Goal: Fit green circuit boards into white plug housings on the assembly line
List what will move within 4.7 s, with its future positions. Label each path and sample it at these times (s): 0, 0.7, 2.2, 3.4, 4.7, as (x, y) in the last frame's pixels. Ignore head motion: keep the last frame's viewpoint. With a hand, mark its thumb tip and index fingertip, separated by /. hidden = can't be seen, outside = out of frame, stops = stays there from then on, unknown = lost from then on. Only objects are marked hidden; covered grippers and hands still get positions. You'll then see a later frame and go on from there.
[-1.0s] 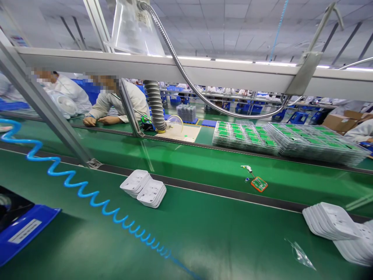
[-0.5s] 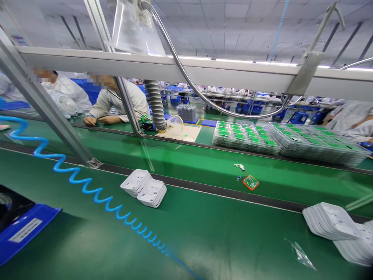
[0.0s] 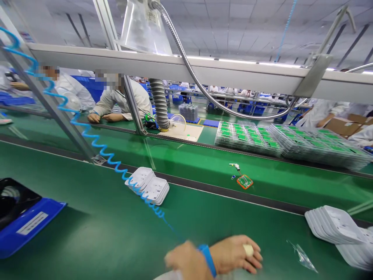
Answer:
green circuit board with orange rim: (245, 182) (229, 180) (207, 275) (203, 274) (224, 269)
white plug housing: (156, 189) (156, 189) (156, 189) (156, 189) (216, 232)
left hand: (254, 251)/(261, 254) (223, 211)/(227, 209) (214, 234)/(219, 230) (212, 230)/(215, 223) (206, 224)/(211, 218)
right hand: (169, 273)/(167, 253) (227, 179)/(234, 175) (227, 232)/(222, 233) (227, 230)/(224, 218) (227, 235)/(221, 227)

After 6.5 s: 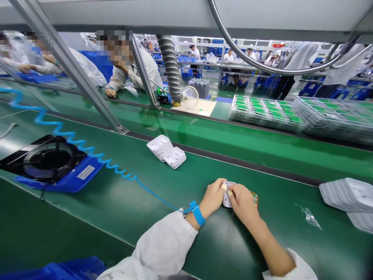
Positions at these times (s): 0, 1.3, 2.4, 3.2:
green circuit board with orange rim: (253, 201) hidden (242, 153) (242, 153)
white plug housing: (229, 194) (227, 193) (251, 141) (251, 141)
left hand: (226, 184)/(229, 183) (222, 184)/(228, 179) (216, 177)/(219, 173) (180, 161)/(179, 156)

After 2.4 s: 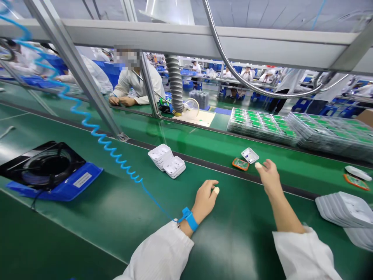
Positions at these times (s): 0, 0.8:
left hand: (215, 188)/(218, 183) (180, 171)/(179, 166)

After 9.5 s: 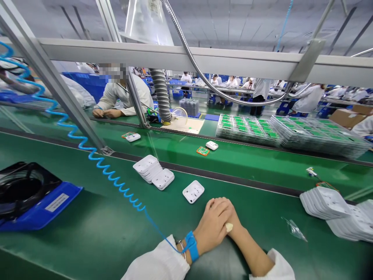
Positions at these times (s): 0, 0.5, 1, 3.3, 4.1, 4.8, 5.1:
green circuit board with orange rim: (324, 186) (324, 186) (324, 186) (324, 186) (254, 169) (231, 232) (231, 235)
left hand: (230, 224)/(236, 212) (229, 224)/(236, 213) (230, 224)/(237, 212) (228, 223)/(237, 211) (224, 214)/(225, 199) (219, 210)/(224, 205) (219, 208)/(218, 208)

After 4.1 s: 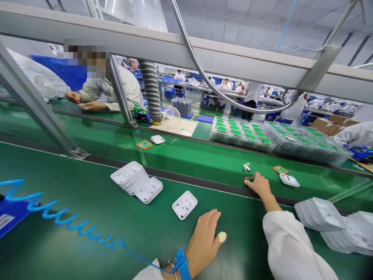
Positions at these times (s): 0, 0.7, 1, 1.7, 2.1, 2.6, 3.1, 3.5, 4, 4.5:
green circuit board with orange rim: (251, 180) (228, 258) (228, 261) (217, 262) (216, 262) (216, 260) (216, 265) (215, 258) (230, 255) (231, 260)
white plug housing: (185, 205) (185, 205) (185, 205) (185, 205) (185, 205) (185, 205) (185, 205) (188, 205) (217, 227) (216, 229)
left hand: (220, 234)/(221, 215) (215, 230)/(220, 223) (214, 227)/(212, 227) (219, 226)/(220, 226) (219, 226)/(220, 227) (219, 226)/(220, 228) (219, 226)/(220, 228) (182, 196)/(183, 198) (208, 223)/(215, 207) (208, 226)/(215, 210)
right hand: (246, 181)/(256, 175) (236, 219)/(233, 213) (231, 211)/(225, 209) (233, 222)/(232, 224) (232, 225)/(227, 226) (230, 226)/(226, 229) (228, 226)/(224, 225) (220, 225)/(223, 227) (229, 222)/(222, 217) (228, 226)/(220, 220)

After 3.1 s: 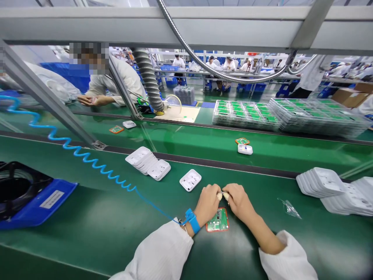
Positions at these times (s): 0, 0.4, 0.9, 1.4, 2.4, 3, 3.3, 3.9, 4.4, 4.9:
green circuit board with orange rim: (217, 221) (216, 217) (229, 214) (229, 217) (239, 198) (240, 198) (239, 198) (239, 198) (239, 200) hidden
white plug housing: (190, 180) (192, 180) (218, 195) (218, 196) (217, 196) (219, 196) (219, 196) (219, 198) (217, 198) (215, 195)
left hand: (219, 194)/(221, 195) (186, 172)/(188, 174) (210, 192)/(216, 180) (210, 194)/(216, 182) (212, 187)/(215, 187) (213, 187)/(217, 187) (213, 186)/(217, 186) (212, 187)/(216, 188) (211, 189)/(216, 187) (210, 185)/(215, 182)
right hand: (228, 194)/(225, 193) (222, 194)/(224, 195) (228, 190)/(222, 187) (228, 193)/(220, 190) (219, 198)/(217, 198) (222, 195)/(219, 197) (222, 195)/(219, 196) (220, 196)/(218, 199) (218, 197)/(216, 199) (219, 196)/(221, 198)

